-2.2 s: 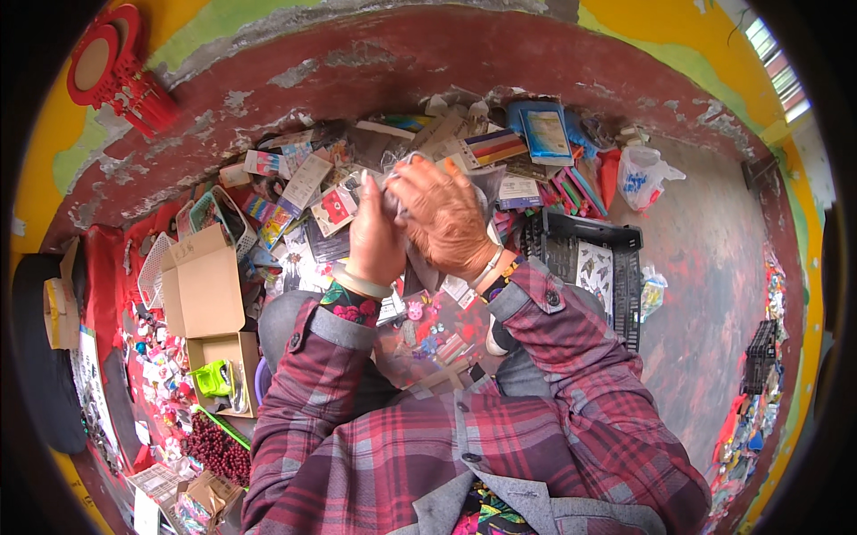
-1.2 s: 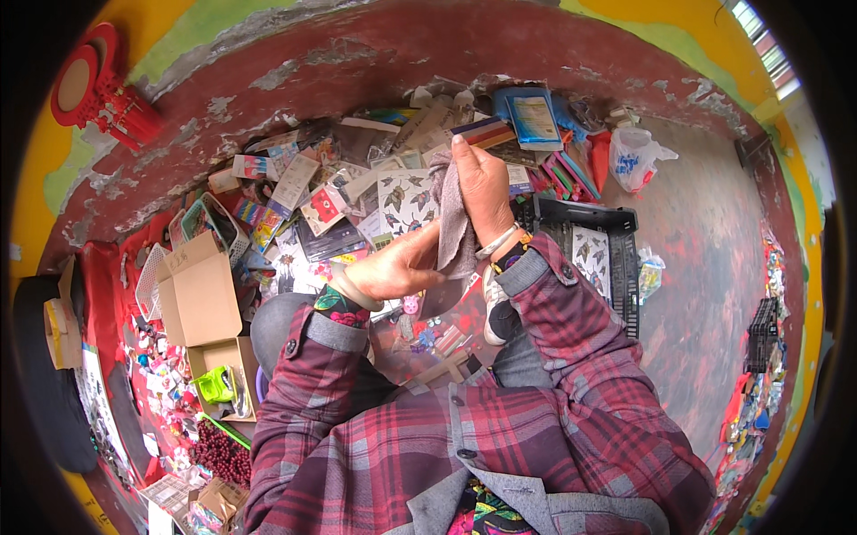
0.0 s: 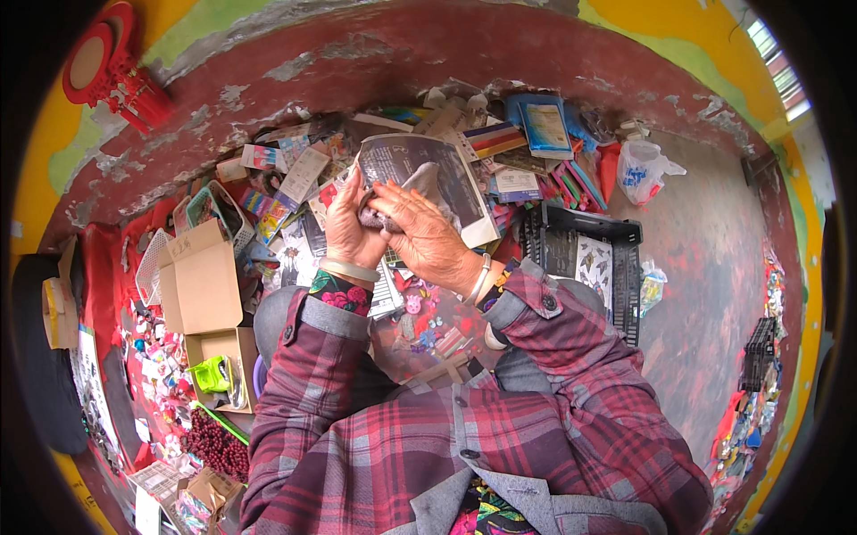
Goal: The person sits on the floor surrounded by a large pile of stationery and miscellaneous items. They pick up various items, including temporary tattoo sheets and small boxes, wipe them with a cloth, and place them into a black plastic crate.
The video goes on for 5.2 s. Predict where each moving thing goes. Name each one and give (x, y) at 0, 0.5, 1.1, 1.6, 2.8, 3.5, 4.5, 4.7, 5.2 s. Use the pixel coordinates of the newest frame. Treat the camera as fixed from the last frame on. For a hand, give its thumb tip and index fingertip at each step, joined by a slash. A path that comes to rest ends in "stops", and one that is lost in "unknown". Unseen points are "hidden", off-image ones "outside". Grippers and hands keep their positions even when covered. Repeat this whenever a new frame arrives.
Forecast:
gray-purple cloth: (379, 217) (385, 226) (409, 265) (464, 222) (476, 222) (511, 207) (496, 202) (476, 230) (504, 212)
black lettering tattoo sheet: (428, 185) (399, 175) (357, 158) (395, 148) (358, 119) (392, 135) (351, 149) (356, 140) (386, 145)
left hand: (351, 171)/(368, 160) (350, 172)/(374, 174) (300, 162)/(318, 141) (310, 163)/(333, 145) (339, 166)/(346, 161) (294, 158)/(334, 146) (289, 168)/(291, 152) (287, 167)/(292, 149) (286, 162)/(299, 142)
right hand: (386, 234)/(374, 201) (381, 253)/(367, 219) (408, 250)/(403, 259) (490, 148)/(483, 157) (475, 158)/(461, 155) (498, 156)/(500, 162) (482, 164)/(475, 148) (464, 169)/(452, 172) (489, 174)/(478, 170)

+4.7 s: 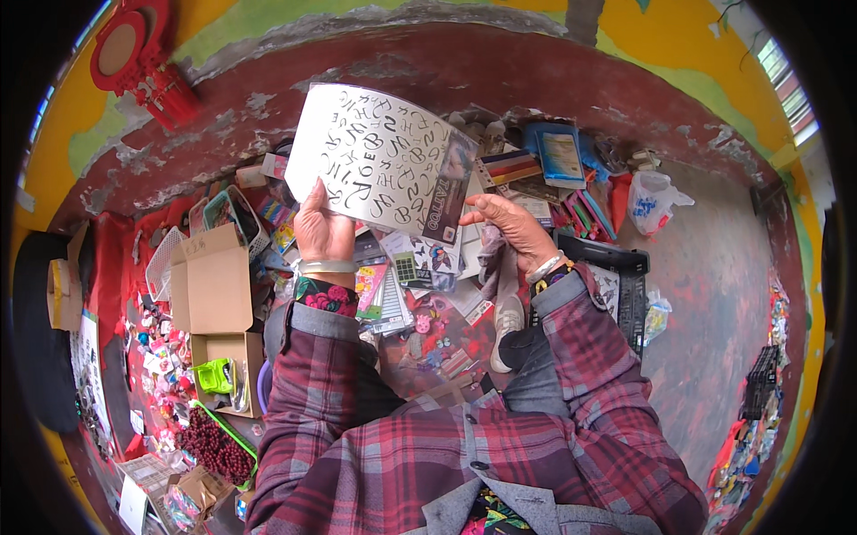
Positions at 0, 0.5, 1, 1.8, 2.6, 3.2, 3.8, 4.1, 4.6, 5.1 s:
gray-purple cloth: (493, 254) (520, 238) (559, 226) (571, 229) (566, 228) stops
black lettering tattoo sheet: (383, 160) (413, 168) (456, 167) (463, 162) (461, 160) (458, 151) (455, 155) (457, 160) (456, 164) (457, 157)
left hand: (315, 180)/(321, 163) (316, 176)/(329, 157) (349, 185)/(362, 180) (342, 176)/(354, 168) (349, 184)/(356, 174) (350, 183)/(356, 177) (347, 181)/(352, 175) (342, 178)/(349, 165) stops
right hand: (485, 196)/(472, 197) (508, 201)/(497, 197) (547, 190)/(542, 189) (561, 191)/(557, 190) (557, 189)/(554, 190) stops

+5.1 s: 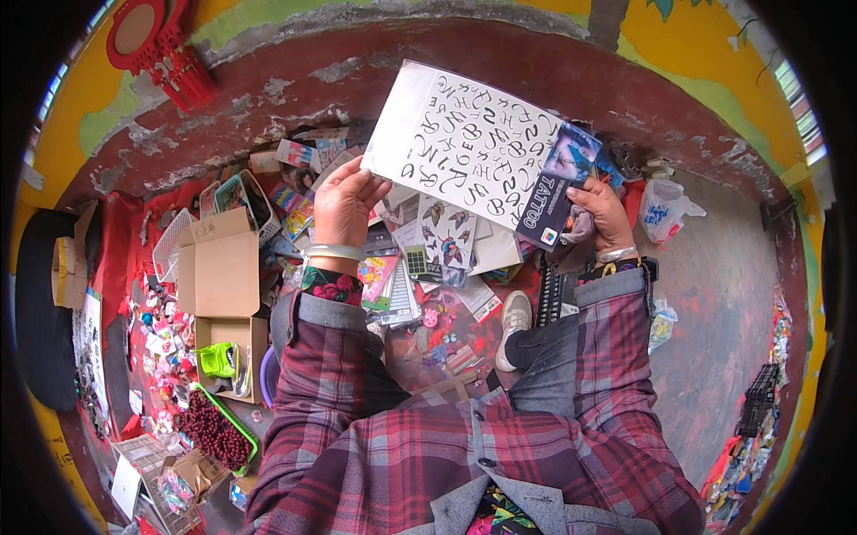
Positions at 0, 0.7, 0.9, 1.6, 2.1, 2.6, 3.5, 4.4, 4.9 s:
gray-purple cloth: (578, 227) (571, 231) (568, 231) (591, 248) (588, 245) (583, 244) (580, 243) (590, 225) (591, 224)
black lettering tattoo sheet: (478, 151) (470, 163) (469, 163) (476, 222) (470, 215) (464, 216) (465, 219) (489, 162) (490, 163)
left hand: (362, 169)/(369, 154) (359, 161)/(369, 155) (358, 162)/(369, 158) (385, 174)/(392, 161) (366, 161)/(379, 162) (350, 154)/(371, 160) (365, 159)/(381, 171) (362, 164)/(381, 167) (384, 183)/(389, 175)
right hand: (571, 189)/(566, 189) (563, 197)/(560, 199) (561, 195)/(559, 198) (574, 217)/(564, 216) (572, 216)/(563, 215) (566, 214)/(561, 216) (562, 213)/(562, 218) (581, 188)/(574, 187) (580, 189)/(574, 188)

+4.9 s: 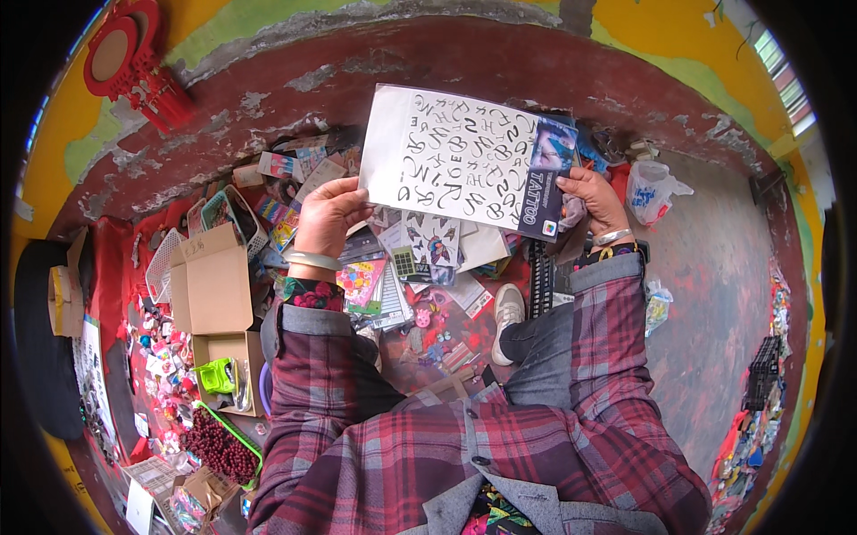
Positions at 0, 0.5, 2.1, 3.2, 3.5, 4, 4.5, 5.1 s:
gray-purple cloth: (572, 213) (566, 213) (577, 356) (568, 352) (605, 347) (577, 228) hidden hidden
black lettering tattoo sheet: (466, 159) (461, 153) (617, 301) (601, 297) (604, 290) (604, 290) hidden hidden
left hand: (359, 189)/(364, 181) (359, 186)/(366, 177) (360, 207)/(369, 203) (375, 218)/(379, 217) (377, 206)/(383, 208) (309, 162)/(323, 156) (262, 189)/(269, 185) (274, 184)/(283, 180)
right hand: (559, 178)/(552, 178) (555, 177)/(557, 180) (598, 344)/(596, 341) (592, 342)/(592, 345) (611, 329)/(608, 331) (556, 193)/(551, 193) (457, 202)/(455, 190) (457, 195)/(455, 195)

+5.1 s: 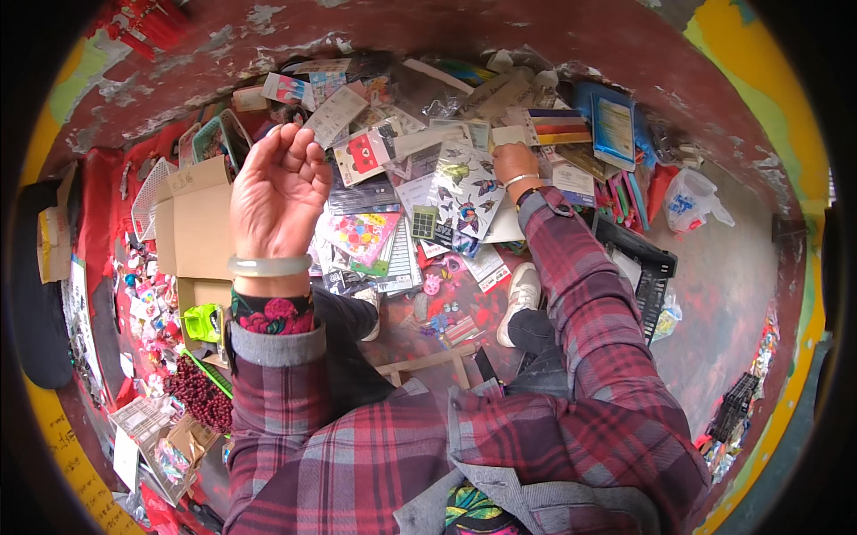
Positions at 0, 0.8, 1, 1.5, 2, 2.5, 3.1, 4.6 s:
gray-purple cloth: hidden (620, 274) (622, 263) (629, 272) (625, 267) (620, 242) (592, 229) (575, 250)
butterfly tattoo sheet: (466, 197) (576, 151) (584, 146) (581, 162) (597, 166) (628, 156) (579, 141) (554, 161)
small card pack with green grid back: (424, 222) (424, 222) (424, 222) (443, 233) (469, 220) (604, 234) (543, 229) (521, 221)
left hand: (271, 133)/(285, 128) (416, 212)/(420, 222) (415, 252)/(420, 255) (420, 225)/(425, 233) (441, 222)/(451, 211) (524, 183)/(538, 154) (484, 167)/(498, 151) (465, 158)/(498, 171)
right hand: (500, 157)/(497, 156) (657, 207)/(652, 197) (663, 208)/(661, 199) (671, 217)/(662, 198) (666, 214)/(661, 203) (666, 199)/(662, 190) (630, 180)/(626, 170) (586, 199)/(571, 177)

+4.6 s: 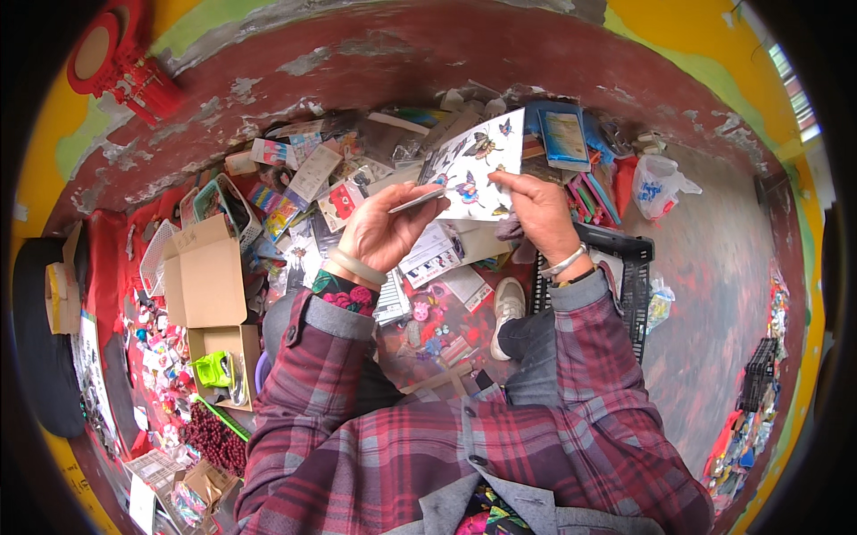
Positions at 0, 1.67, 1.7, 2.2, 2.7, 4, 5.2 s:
gray-purple cloth: (514, 237) (514, 261) (514, 262) (510, 273) (494, 267) stops
butterfly tattoo sheet: (475, 167) (419, 270) (419, 271) (426, 277) (439, 236) (447, 241) (455, 245)
small card pack with green grid back: (418, 199) (465, 212) (466, 214) (466, 232) (453, 209) (455, 211) (447, 211)
left hand: (403, 181)/(432, 186) (431, 199)/(444, 197) (432, 201)/(444, 199) (450, 222)/(463, 183) (437, 200)/(440, 172) (442, 198)/(442, 176) (420, 184)/(422, 188)
right hand: (512, 191)/(495, 177) (486, 227)/(483, 227) (485, 229)/(482, 229) (482, 246)/(478, 249) (463, 238)/(461, 231) (464, 231)/(463, 244) (473, 224)/(468, 228)

